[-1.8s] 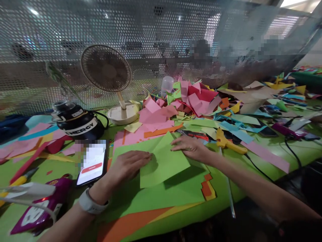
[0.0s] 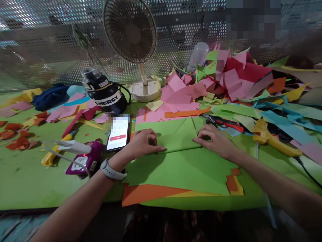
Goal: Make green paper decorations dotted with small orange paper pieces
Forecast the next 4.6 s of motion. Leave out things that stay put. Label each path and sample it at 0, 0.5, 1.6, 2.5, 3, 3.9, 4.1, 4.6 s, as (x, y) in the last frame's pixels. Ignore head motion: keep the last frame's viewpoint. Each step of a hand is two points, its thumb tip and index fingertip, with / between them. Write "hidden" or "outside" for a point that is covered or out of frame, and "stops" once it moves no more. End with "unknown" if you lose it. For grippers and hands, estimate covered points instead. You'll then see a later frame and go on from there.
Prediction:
small folded green paper: (180, 136) (178, 137) (183, 135) (185, 135) (186, 133) (176, 131) (175, 132) (183, 137)
left hand: (165, 149)/(154, 149) (169, 146)/(168, 128) (183, 180)/(191, 149) stops
right hand: (194, 139)/(199, 143) (194, 139)/(199, 143) (194, 142)/(199, 142) (199, 142)/(195, 139) (192, 176)/(187, 145) (164, 152)/(180, 154) (164, 158)/(180, 155) (201, 151)/(218, 151)

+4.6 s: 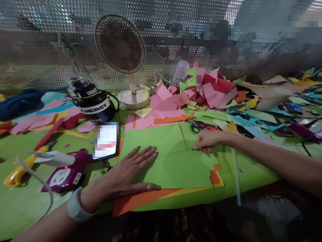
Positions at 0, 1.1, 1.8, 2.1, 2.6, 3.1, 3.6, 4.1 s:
black-handled scissors: (197, 126) (197, 126) (198, 127) (198, 124) (196, 122) (203, 120) stops
red and black utility knife: (210, 127) (210, 127) (210, 127) (210, 127) (210, 127) (210, 127) (208, 113) (222, 121)
left hand: (151, 189)/(159, 154) (170, 156)/(153, 166) (166, 149)/(162, 143) (181, 169)/(180, 145) (177, 173)/(177, 148) (175, 174)/(177, 148) (176, 173)/(177, 148) (175, 171)/(176, 145)
right hand: (188, 152)/(202, 150) (174, 156)/(188, 154) (196, 125)/(199, 124) (199, 127)/(197, 121) (198, 126)/(196, 123) (206, 120)/(202, 118) (211, 116)/(207, 111) (223, 125)/(217, 121)

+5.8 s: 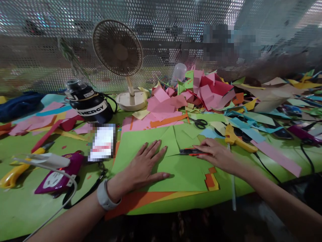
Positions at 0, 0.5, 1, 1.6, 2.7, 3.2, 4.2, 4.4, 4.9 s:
red and black utility knife: (193, 152) (192, 154) (193, 154) (192, 157) (187, 157) (184, 157) (180, 159) (180, 159) (181, 157)
right hand: (200, 155)/(192, 148) (199, 157)/(192, 149) (200, 158)/(193, 150) (202, 160)/(193, 153) (198, 159)/(188, 152) (196, 160)/(186, 152) (191, 160)/(183, 153) stops

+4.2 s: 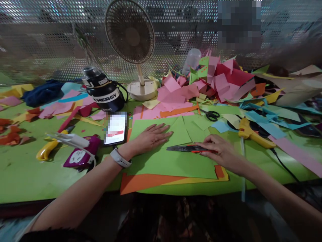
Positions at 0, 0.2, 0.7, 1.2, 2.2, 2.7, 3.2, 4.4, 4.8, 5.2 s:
red and black utility knife: (189, 149) (189, 149) (191, 147) (186, 147) (182, 147) (180, 147) (181, 148) (181, 150) (178, 155) (210, 110)
right hand: (201, 151)/(193, 144) (203, 152)/(194, 143) (202, 150)/(194, 142) (195, 150)/(186, 143) (189, 150)/(183, 143) (190, 149)/(183, 143) (192, 151)/(184, 144) (190, 154)/(182, 146) (192, 159)/(184, 150) (209, 116)/(207, 109)

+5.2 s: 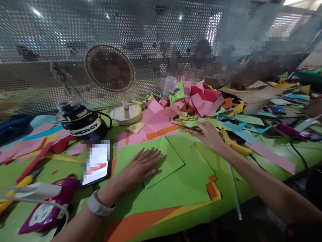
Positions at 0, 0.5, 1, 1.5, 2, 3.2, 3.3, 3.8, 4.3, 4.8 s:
small folded green paper: (168, 159) (163, 153) (166, 154) (166, 161) (151, 143) (151, 159) (152, 159) (156, 158) (160, 157) (163, 156)
large green paper sheet: (169, 187) (169, 187) (169, 187) (165, 190) (163, 191) (161, 164) (164, 161) (159, 157) (155, 158) (153, 154)
left hand: (158, 172)/(165, 156) (155, 170)/(163, 154) (159, 177)/(165, 157) (158, 171)/(159, 148) (141, 150)/(142, 148) (155, 174)/(161, 167) (156, 174)/(161, 167) (152, 176)/(159, 172) (145, 171)/(147, 165) (159, 165)/(158, 168)
right hand: (192, 133)/(189, 126) (171, 164)/(171, 161) (174, 133)/(171, 127) (166, 150)/(167, 148) (172, 157)/(168, 137) (197, 153)/(188, 151) (199, 153)/(192, 149) (178, 166)/(177, 169) (176, 163)/(175, 165) (174, 164)/(176, 163)

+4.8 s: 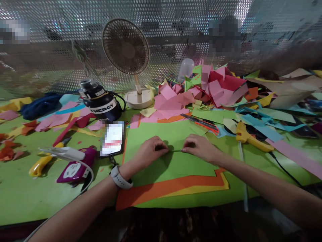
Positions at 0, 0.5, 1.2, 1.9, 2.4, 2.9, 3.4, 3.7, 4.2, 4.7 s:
large green paper sheet: (164, 136) (162, 137) (166, 138) (165, 135) (168, 136) (167, 136) (168, 137) (167, 137) (164, 138) (173, 136)
left hand: (168, 149)/(167, 151) (147, 147)/(144, 151) (184, 181)/(179, 148) (184, 180)/(180, 148) (183, 179)/(180, 148) (184, 180)/(180, 148) (187, 179)/(178, 148) (187, 180)/(176, 148) (167, 178)/(155, 147) (182, 162)/(175, 134)
right hand: (182, 150)/(184, 150) (182, 149)/(183, 150) (188, 150)/(189, 151) (177, 171)/(177, 148) (190, 165)/(190, 144) (183, 172)/(179, 148) stops

